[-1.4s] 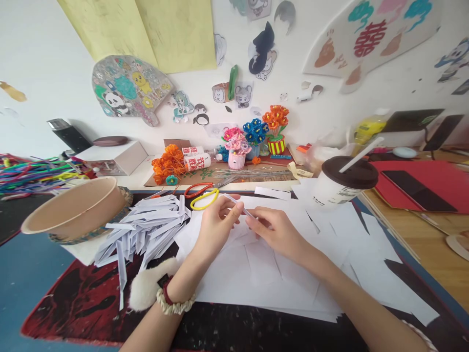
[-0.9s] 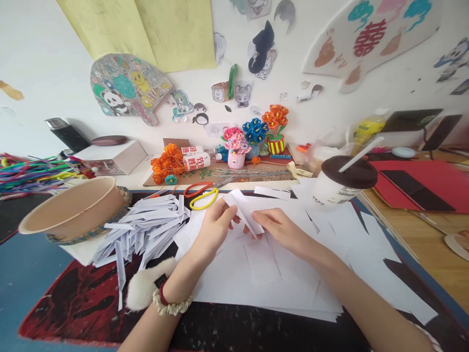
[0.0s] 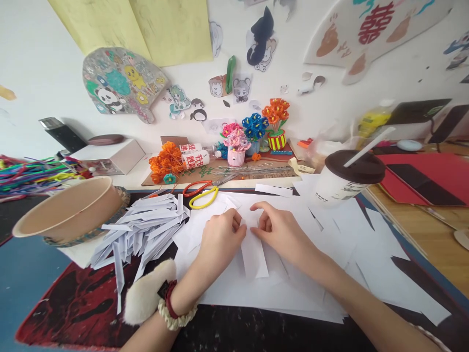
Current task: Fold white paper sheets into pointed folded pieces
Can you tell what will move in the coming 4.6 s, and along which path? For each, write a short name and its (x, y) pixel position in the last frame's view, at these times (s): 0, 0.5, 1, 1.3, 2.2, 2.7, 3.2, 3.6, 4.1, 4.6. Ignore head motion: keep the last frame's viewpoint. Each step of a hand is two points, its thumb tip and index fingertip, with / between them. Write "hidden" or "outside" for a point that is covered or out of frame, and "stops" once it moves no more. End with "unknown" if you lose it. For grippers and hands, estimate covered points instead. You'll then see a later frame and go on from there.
folded white paper piece: (253, 248) (242, 253) (243, 248) (243, 250) (245, 251) (245, 253) (245, 256) (251, 256) (254, 254) (259, 254)
left hand: (240, 227)/(241, 229) (236, 231)/(238, 234) (239, 232)/(248, 234) (239, 236)/(249, 230) (237, 238)/(248, 232) (235, 240)/(246, 236) (225, 245)/(245, 237) (229, 238)/(245, 236) (232, 236)/(247, 232) (236, 246)/(250, 233)
right hand: (255, 229)/(249, 217) (252, 245)/(243, 243) (256, 243)/(248, 231) (257, 244)/(250, 231) (253, 244)/(249, 226) (254, 244)/(248, 226) (253, 247)/(247, 227) (256, 243)/(245, 228) (258, 240)/(249, 228) (261, 231)/(260, 227)

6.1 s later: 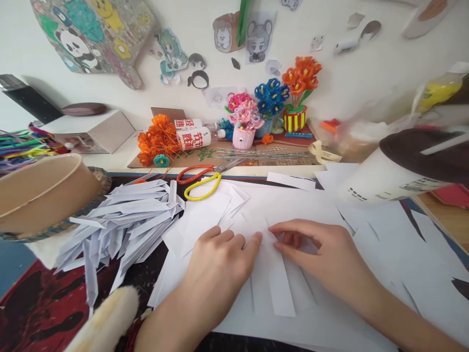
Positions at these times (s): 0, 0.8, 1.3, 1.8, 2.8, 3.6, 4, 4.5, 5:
right hand: (277, 240)/(270, 234) (281, 244)/(262, 241) (280, 248)/(261, 239) (283, 247)/(264, 245) (288, 244)/(272, 242) (287, 250)/(266, 242) (284, 249)/(269, 240) stops

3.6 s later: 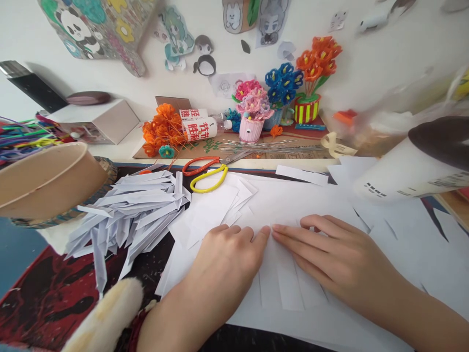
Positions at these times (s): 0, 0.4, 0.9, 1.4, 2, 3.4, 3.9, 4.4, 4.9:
folded white paper piece: (279, 269) (279, 269) (279, 268) (280, 269) (279, 268) (279, 269) (277, 269) (277, 275) (266, 233)
left hand: (249, 246)/(266, 232) (250, 247)/(266, 231) (249, 247)/(267, 229) (250, 246)/(267, 231) (248, 245)/(263, 237) (262, 236)/(258, 233) (261, 242)/(262, 242) (262, 227)/(260, 231) (266, 223)/(259, 233)
right hand: (298, 245)/(275, 236) (295, 244)/(278, 234) (295, 247)/(278, 235) (292, 244)/(277, 236) (307, 261)/(277, 242) (306, 252)/(281, 235) (273, 244)/(268, 235) (275, 242)/(276, 237) (287, 228)/(285, 215)

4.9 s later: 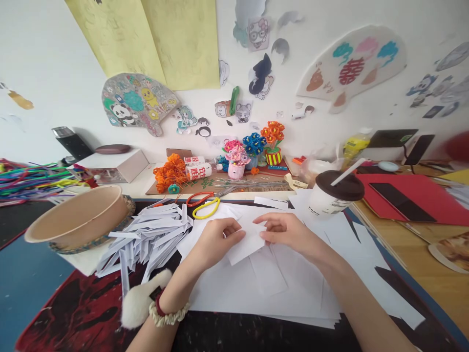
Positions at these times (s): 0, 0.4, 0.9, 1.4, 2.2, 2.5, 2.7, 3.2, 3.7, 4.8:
folded white paper piece: (247, 241) (246, 236) (251, 219) (252, 218) (256, 264) (252, 245) (252, 241) (256, 240) stops
left hand: (246, 233)/(243, 242) (245, 226)/(241, 235) (241, 213)/(239, 224) (244, 221)/(240, 230) (247, 243)/(243, 253) (248, 229)/(246, 240) (247, 223)/(247, 233) (246, 228)/(254, 224) (243, 226)/(256, 224) (252, 222)/(251, 231)
right hand: (258, 235)/(258, 229) (258, 243)/(266, 249) (263, 230)/(270, 237) (265, 223)/(257, 223) (258, 248)/(272, 255) (253, 232)/(268, 243) (253, 225)/(256, 234) (256, 222)/(260, 238) (259, 219)/(277, 237) unknown

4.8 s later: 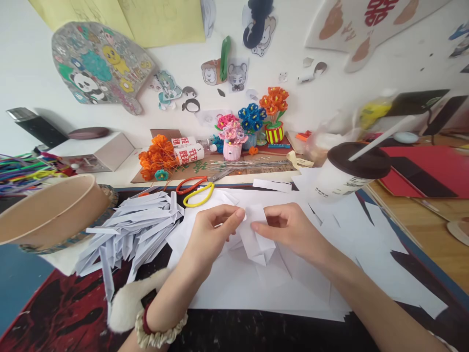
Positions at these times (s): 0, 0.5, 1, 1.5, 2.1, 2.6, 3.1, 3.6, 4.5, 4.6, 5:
folded white paper piece: (256, 234) (256, 237) (255, 236) (259, 238) (258, 239) (260, 235) (260, 236) (264, 240) (259, 192) (258, 192) (256, 198)
left hand: (248, 212)/(247, 222) (251, 214)/(249, 224) (249, 214)/(247, 223) (247, 211)/(245, 219) (245, 214)/(246, 223) (248, 213)/(245, 229) (245, 215)/(242, 232) (245, 210)/(241, 224) (249, 210)/(243, 216) (254, 214)/(246, 219) (261, 221)/(252, 222)

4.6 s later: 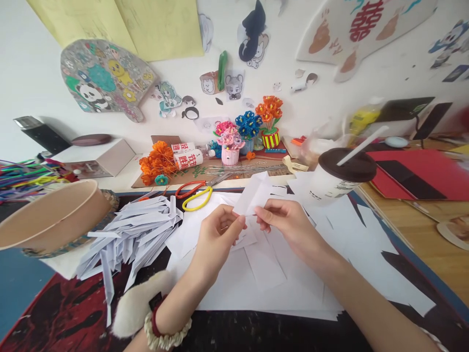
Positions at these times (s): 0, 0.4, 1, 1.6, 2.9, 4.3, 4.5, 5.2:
left hand: (249, 217)/(242, 221) (256, 223)/(248, 224) (254, 219)/(251, 229) (253, 220)/(249, 230) (248, 220)/(240, 211) (247, 218)/(244, 234) (249, 219)/(244, 235) (242, 217)/(244, 227)
right hand: (253, 209)/(257, 221) (252, 213)/(267, 227) (248, 218)/(255, 228) (245, 220)/(257, 230) (255, 218)/(261, 229) (249, 221)/(249, 223) (249, 221)/(251, 223) (249, 224)/(250, 228)

